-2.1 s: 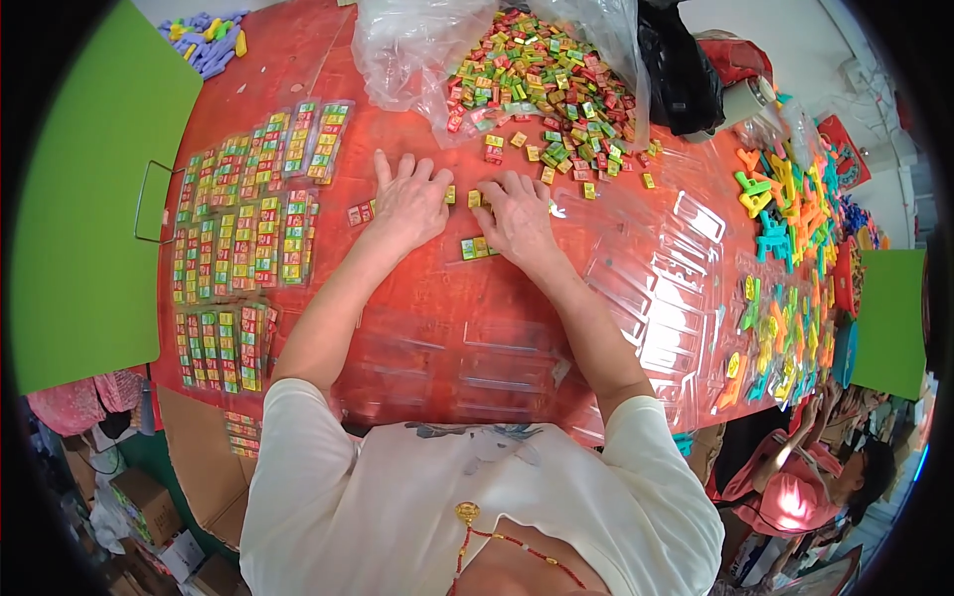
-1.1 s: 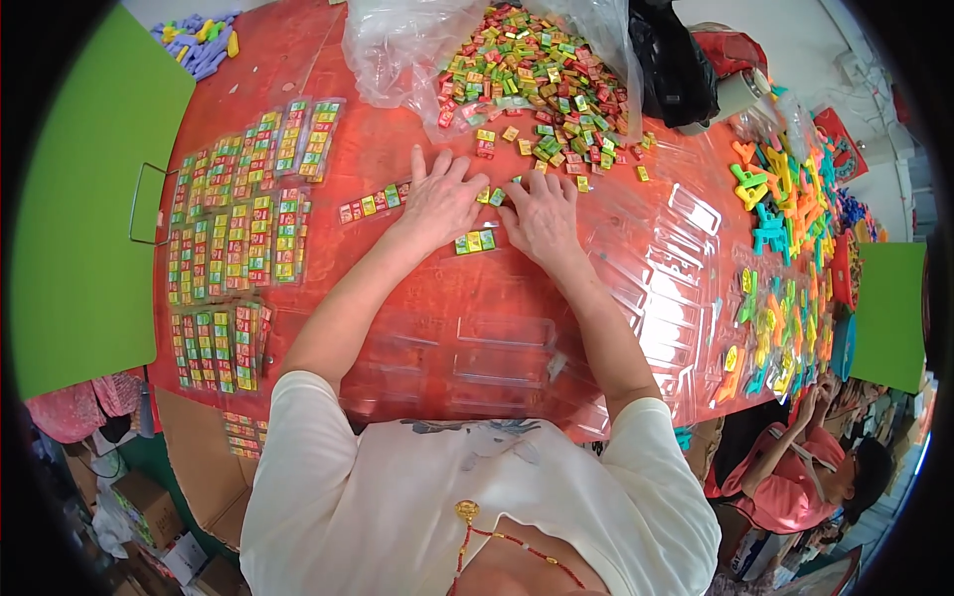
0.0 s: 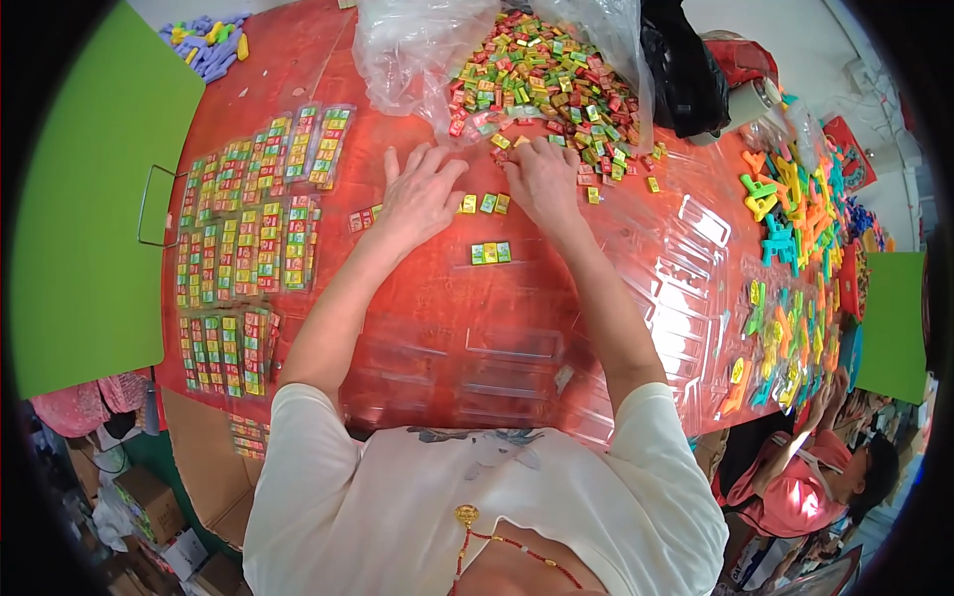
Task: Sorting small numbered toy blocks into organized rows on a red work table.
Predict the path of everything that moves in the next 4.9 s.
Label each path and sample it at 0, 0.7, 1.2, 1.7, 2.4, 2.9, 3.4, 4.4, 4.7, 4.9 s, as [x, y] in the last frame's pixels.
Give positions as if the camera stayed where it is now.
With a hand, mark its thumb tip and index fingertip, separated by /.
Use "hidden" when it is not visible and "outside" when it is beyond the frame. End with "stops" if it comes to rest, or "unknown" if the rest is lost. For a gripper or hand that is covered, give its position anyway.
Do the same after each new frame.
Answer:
row of mostly yellow blocks: hidden hidden hidden hidden [481, 201] [473, 200] [472, 201] [417, 302] [434, 259] [429, 251]
left hand: [456, 197]/[458, 166] [448, 217]/[452, 189] [471, 212]/[473, 187] [491, 218]/[499, 189] [439, 221]/[453, 176] [441, 213]/[456, 186] [442, 210]/[453, 189] [381, 320]/[389, 298] [399, 275]/[399, 242] [392, 284]/[394, 254]
right hand: [510, 163]/[515, 161] [492, 206]/[500, 191] [543, 197]/[549, 182] [540, 210]/[548, 197] [504, 219]/[503, 189] [495, 214]/[496, 195] [492, 211]/[490, 195] [432, 325]/[427, 299] [458, 279]/[453, 247] [465, 271]/[465, 258]

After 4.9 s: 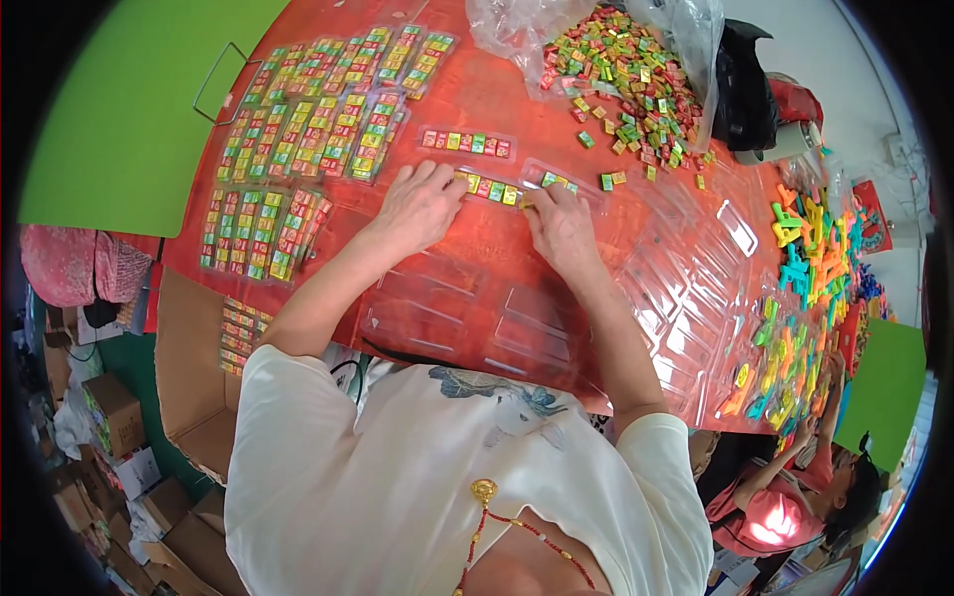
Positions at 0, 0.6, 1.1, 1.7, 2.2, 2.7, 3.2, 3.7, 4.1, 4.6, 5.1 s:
clear tray of mostly red blocks: [465, 143] [465, 143] [465, 143] [465, 143] [465, 143] [465, 143] [465, 143] [465, 143] [465, 143] [465, 143] [493, 150]
row of mostly yellow blocks: [492, 189] [506, 195] [503, 199] [504, 183] [507, 187] stops
left hand: [453, 206]/[463, 178] [472, 204]/[477, 185] [572, 125]/[571, 111] [479, 180]/[470, 168] [521, 210]/[522, 192] [527, 274]/[536, 260] [535, 277]/[557, 250] [539, 187]/[560, 163] [500, 143]/[510, 123] [497, 182]/[510, 167] [476, 164]/[487, 146]
right hand: [526, 212]/[529, 200] [589, 142]/[598, 136] [578, 172]/[588, 168] [534, 189]/[541, 189] [533, 196]/[527, 194] [540, 258]/[535, 261] [600, 238]/[598, 239] [586, 189]/[590, 199] [587, 183]/[593, 196] [582, 190]/[592, 200] [590, 190]/[597, 191]

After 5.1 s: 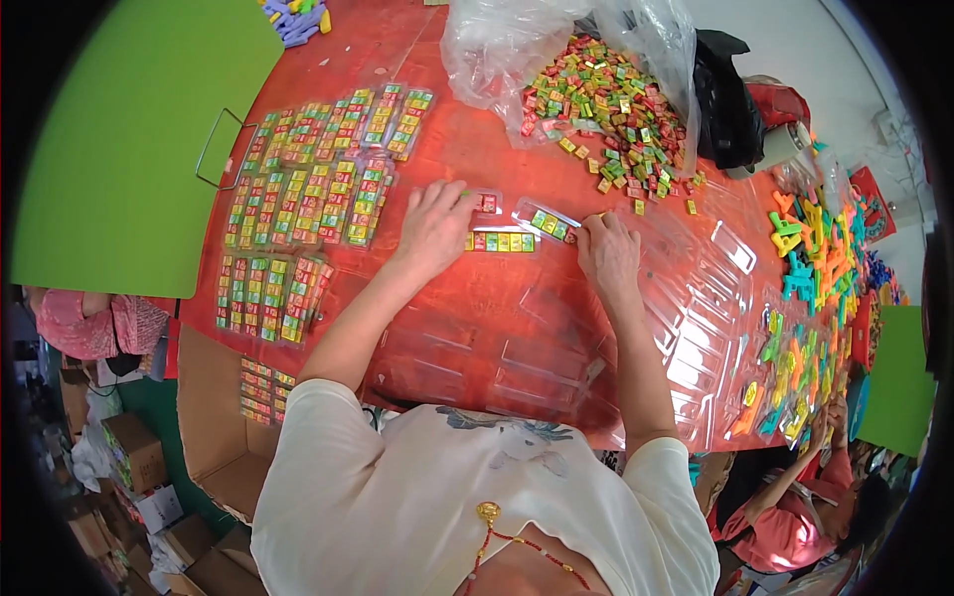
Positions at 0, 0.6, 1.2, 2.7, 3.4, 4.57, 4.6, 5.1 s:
clear tray partly filled with green and yellow blocks: [553, 226] [552, 224] [554, 227] [572, 242] stops
left hand: [466, 216]/[475, 197] [461, 223]/[463, 197] [469, 229]/[469, 199] [547, 112]/[557, 93] [480, 182]/[503, 163] [447, 217]/[455, 202] [447, 219]/[456, 204] [464, 214]/[450, 206]
right hand: [582, 229]/[588, 229] [580, 226]/[587, 226] [584, 227]/[590, 227] [591, 113]/[606, 95] [552, 188]/[548, 164] [499, 221]/[502, 211] stops

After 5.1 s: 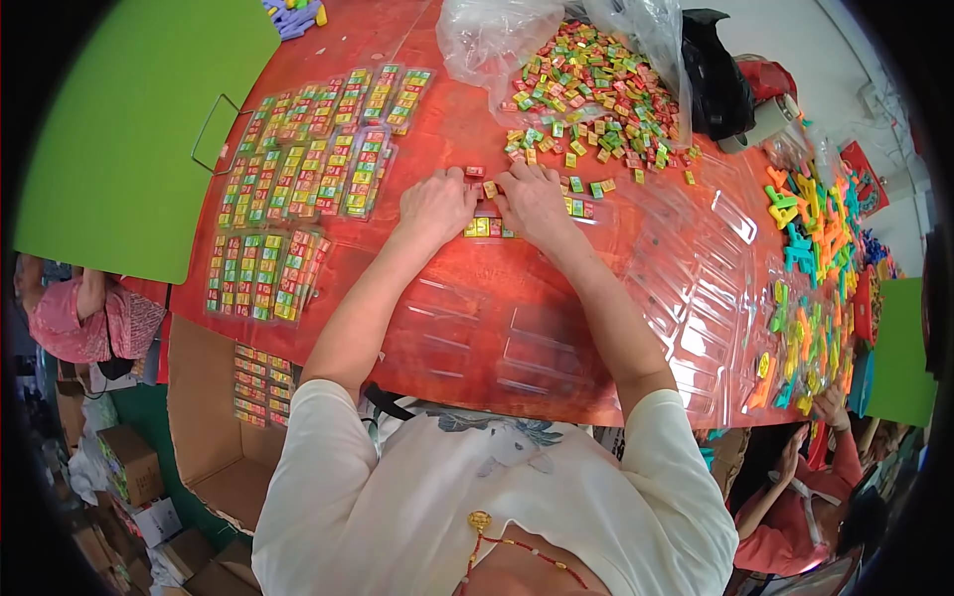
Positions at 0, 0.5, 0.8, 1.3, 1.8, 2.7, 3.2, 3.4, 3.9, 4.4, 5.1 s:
row of red, orange and green blocks: [483, 191] [478, 192] [485, 190] [486, 191] [481, 193] [495, 192] [494, 192] [497, 189] [499, 188] [491, 216] [473, 265]
left hand: [465, 188]/[451, 181] [456, 167]/[463, 155] [450, 163]/[452, 146] [483, 157]/[481, 151] [444, 186]/[432, 201] [460, 210]/[460, 178] [463, 207]/[463, 177] [464, 198]/[465, 170] [467, 202]/[468, 182] [456, 225]/[462, 206] [439, 272]/[454, 244]
right hand: [502, 198]/[501, 183] [523, 192]/[518, 174] [511, 196]/[508, 181] [538, 189]/[540, 173] [546, 182]/[547, 169] [525, 204]/[524, 185] [534, 172]/[522, 162] [537, 178]/[527, 165] [520, 195]/[517, 176] [510, 225]/[512, 215] [488, 285]/[486, 252]

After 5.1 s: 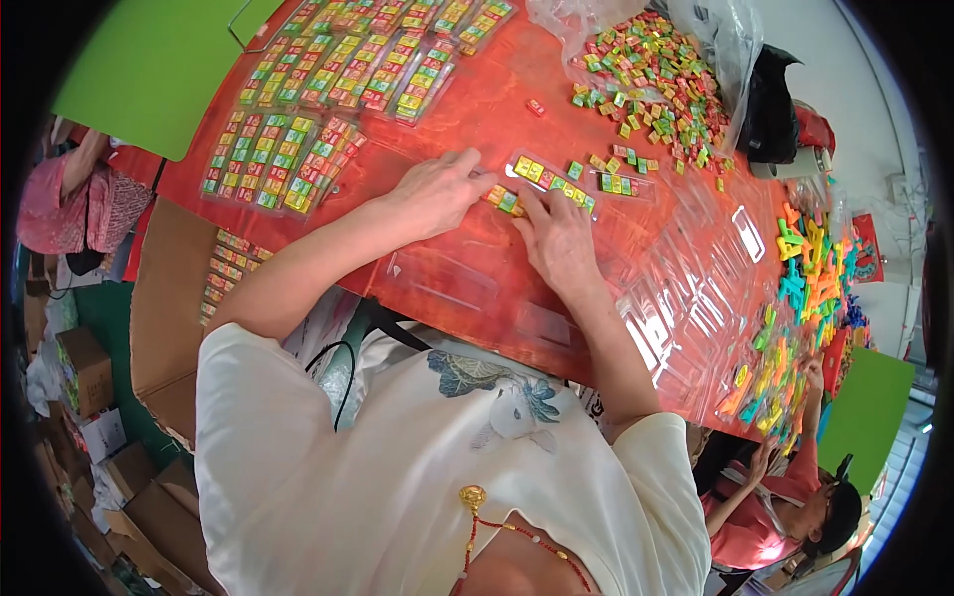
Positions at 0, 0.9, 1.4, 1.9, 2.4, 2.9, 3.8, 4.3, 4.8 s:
clear tray partly filled with green and yellow blocks: [619, 185] [619, 185] [619, 185] [619, 185] [622, 185] [625, 184] [620, 186] [612, 184] [599, 166]
row of mostly yellow blocks: [555, 183] [555, 183] [555, 183] [555, 183] [555, 183] [547, 173] [540, 182] [548, 195] [491, 94]
row of red, orange and green blocks: [505, 200] [500, 180] [483, 168] [486, 170] [516, 203] [527, 202] [535, 193] [546, 202] [491, 98]
left hand: [470, 198]/[493, 174] [459, 174]/[483, 150] [475, 178]/[484, 132] [478, 194]/[476, 136] [479, 192]/[520, 165] [484, 192]/[519, 172] [495, 180]/[529, 156] [508, 202]/[538, 170] [468, 134]/[472, 86]
right hand: [518, 223]/[524, 190] [522, 213]/[523, 189] [499, 196]/[497, 168] [504, 197]/[499, 169] [600, 180]/[596, 167] [564, 185]/[559, 172] [565, 181]/[556, 168] [580, 189]/[574, 179] [586, 188]/[581, 176]

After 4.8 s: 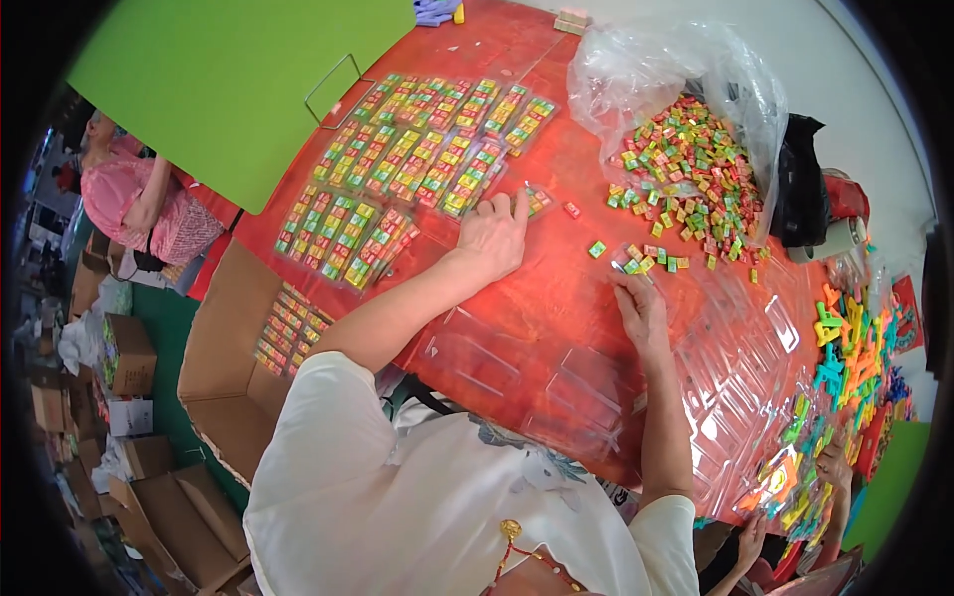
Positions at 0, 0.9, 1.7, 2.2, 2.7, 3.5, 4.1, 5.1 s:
clear tray partly filled with green and yellow blocks: [628, 270] [636, 282] [585, 291] [585, 291] [585, 291] [585, 291] [585, 291] [619, 305]
row of mostly yellow blocks: [532, 200] [562, 133] [556, 153] [556, 153] [556, 153] [556, 153] [556, 153] hidden
row of red, orange and green blocks: [532, 203] [562, 134] [555, 154] [555, 154] [555, 154] [555, 154] [555, 154] hidden
small red block: [571, 209] [571, 209] [572, 218] [590, 237] hidden hidden hidden hidden
small green block: [596, 249] [596, 249] [593, 251] [603, 254] [608, 254] [607, 253] [610, 257] [621, 306]
small orange block: hidden hidden hidden [631, 254] [630, 256] [628, 260] [620, 259] [631, 309]
left hand: [512, 235]/[516, 190] [570, 164]/[550, 130] [560, 222]/[561, 208] [586, 240]/[594, 220] [590, 253]/[610, 229] [592, 256]/[608, 233] [600, 259]/[609, 242] [608, 306]/[625, 276]
right hand: [616, 291]/[613, 278] [655, 301]/[660, 283] [590, 259]/[597, 245] [638, 261]/[644, 252] [631, 257]/[641, 255] [639, 277]/[644, 262] [624, 273]/[629, 256] [630, 321]/[638, 306]

